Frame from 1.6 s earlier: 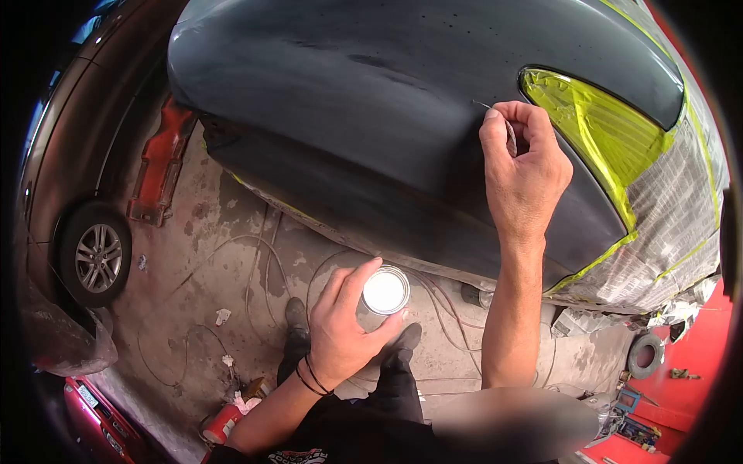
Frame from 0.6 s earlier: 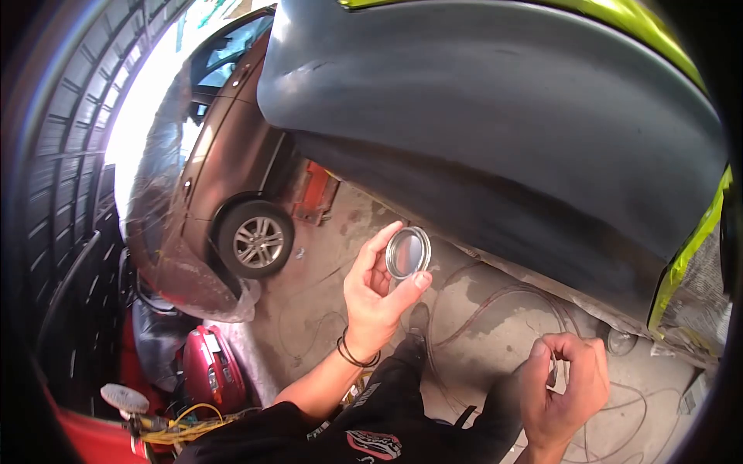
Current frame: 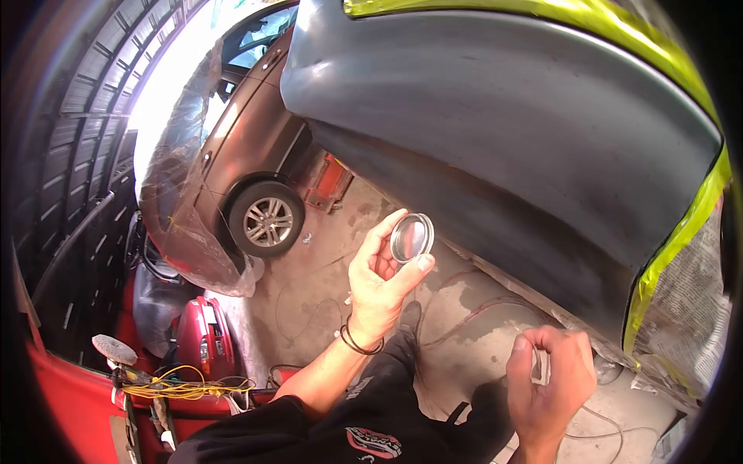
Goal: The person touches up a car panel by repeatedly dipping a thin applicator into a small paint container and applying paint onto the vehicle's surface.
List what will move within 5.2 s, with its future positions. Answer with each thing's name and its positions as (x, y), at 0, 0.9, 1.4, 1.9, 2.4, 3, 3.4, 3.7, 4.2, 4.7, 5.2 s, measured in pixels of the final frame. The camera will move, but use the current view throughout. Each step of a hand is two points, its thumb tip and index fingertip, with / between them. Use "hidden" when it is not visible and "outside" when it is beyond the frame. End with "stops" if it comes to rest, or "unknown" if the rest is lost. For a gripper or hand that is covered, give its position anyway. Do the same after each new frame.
small metal paint can: (411, 238) (343, 184) (356, 201) (378, 228) (349, 221) (412, 286) (405, 298) (397, 299) (413, 295) (408, 300) (400, 307)
thin paint applicator: hidden (334, 175) (311, 178) (334, 190) (289, 115) (296, 19) (310, 21) (314, 22) (319, 22) stops
left hand: (428, 260)/(404, 210) (359, 209)/(333, 150) (371, 228)/(349, 164) (402, 256)/(364, 189) (373, 243)/(328, 192) (442, 306)/(381, 262) (435, 316)/(374, 273) (431, 313)/(366, 277) (445, 313)/(380, 271) (440, 318)/(375, 276) (431, 324)/(368, 284)
right hand: (525, 346)/(531, 343) (339, 170)/(343, 159) (327, 187)/(312, 171) (355, 193)/(345, 177) (294, 112)/(281, 102) (288, 17)/(292, 12) (302, 20)/(303, 15) (304, 22)/(305, 15) (308, 21)/(308, 15) (306, 22)/(307, 15) (308, 16)/(308, 12)

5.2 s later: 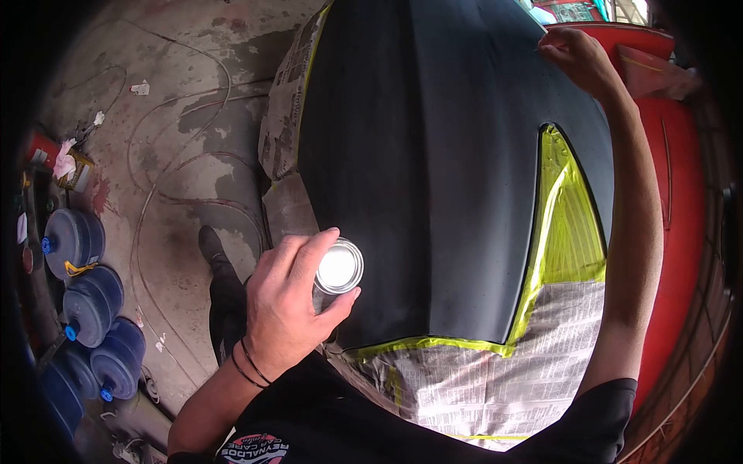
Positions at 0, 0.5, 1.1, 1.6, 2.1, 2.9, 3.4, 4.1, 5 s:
small metal paint can: (338, 267) (342, 269) (347, 273) (350, 276) (351, 277) (345, 275) (342, 275) (338, 276) (375, 316)
thin paint applicator: (535, 50) (533, 53) (536, 51) (531, 59) (529, 58) (533, 56) (530, 59) (530, 59) (434, 283)
right hand: (544, 46)/(545, 40) (542, 50)/(545, 44) (545, 50)/(545, 43) (540, 56)/(540, 48) (539, 55)/(540, 50) (540, 53)/(541, 46) (538, 55)/(541, 48) (538, 55)/(541, 48) (455, 295)/(462, 272)

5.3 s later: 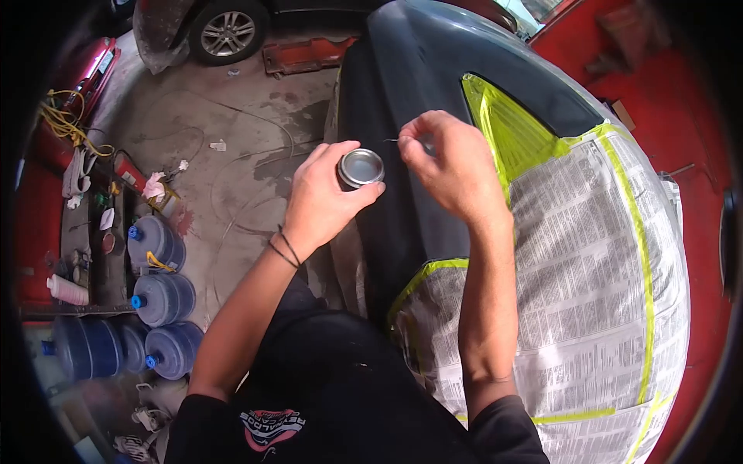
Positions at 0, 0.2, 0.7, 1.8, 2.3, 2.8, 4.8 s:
small metal paint can: (361, 169) (378, 154) (397, 119) (378, 117) (359, 129) (360, 152) (334, 158)
thin paint applicator: (392, 140) (416, 125) (428, 94) (385, 109) (448, 25) (450, 53) (436, 33)
left hand: (374, 186)/(357, 144) (391, 172)/(374, 130) (409, 139)/(390, 102) (385, 132)/(369, 102) (364, 143)/(354, 110) (363, 167)/(356, 134) (340, 173)/(330, 138)
right hand: (407, 144)/(413, 141) (431, 125)/(434, 120) (436, 92)/(443, 91) (393, 101)/(396, 99) (450, 22)/(455, 20) (449, 49)/(457, 44) (435, 28)/(440, 26)

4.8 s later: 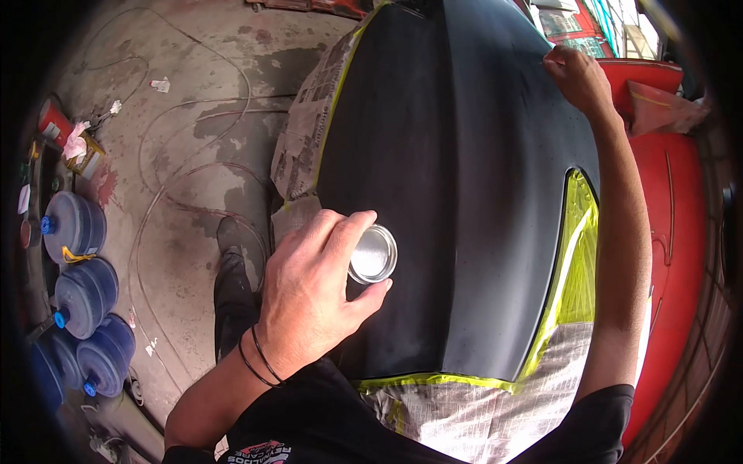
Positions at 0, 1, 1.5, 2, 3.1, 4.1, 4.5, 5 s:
small metal paint can: (370, 254) (366, 249) (369, 250) (374, 237) (381, 224) (350, 237) stops
left hand: (371, 278)/(373, 215) (366, 274)/(368, 209) (368, 276)/(371, 212) (372, 263)/(372, 197) (379, 252)/(380, 181) (350, 264)/(347, 191) (353, 261)/(350, 188) unknown
right hand: (547, 59)/(549, 57) (549, 61)/(549, 57) (549, 62)/(550, 59) (544, 62)/(546, 56) (451, 237)/(455, 223) (556, 65)/(556, 61) stops

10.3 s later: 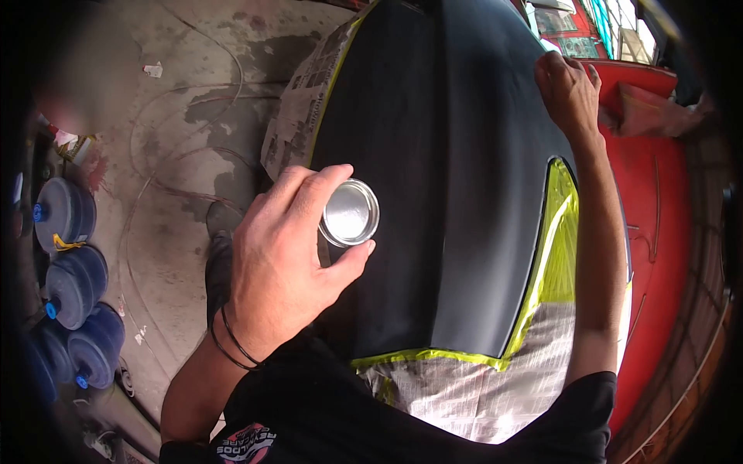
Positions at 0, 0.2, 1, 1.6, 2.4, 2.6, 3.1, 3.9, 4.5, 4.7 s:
small metal paint can: (348, 213) (345, 262) outside outside outside outside outside outside outside (322, 431)
thin paint applicator: (534, 70) hidden hidden outside hidden hidden hidden hidden hidden hidden
left hand: (348, 240)/(346, 169) (354, 285)/(345, 217) outside outside outside outside outside outside outside (333, 437)/(326, 411)
right hand: (539, 65)/(542, 61) (522, 98)/(527, 95) (313, 376)/(315, 376) outside unknown

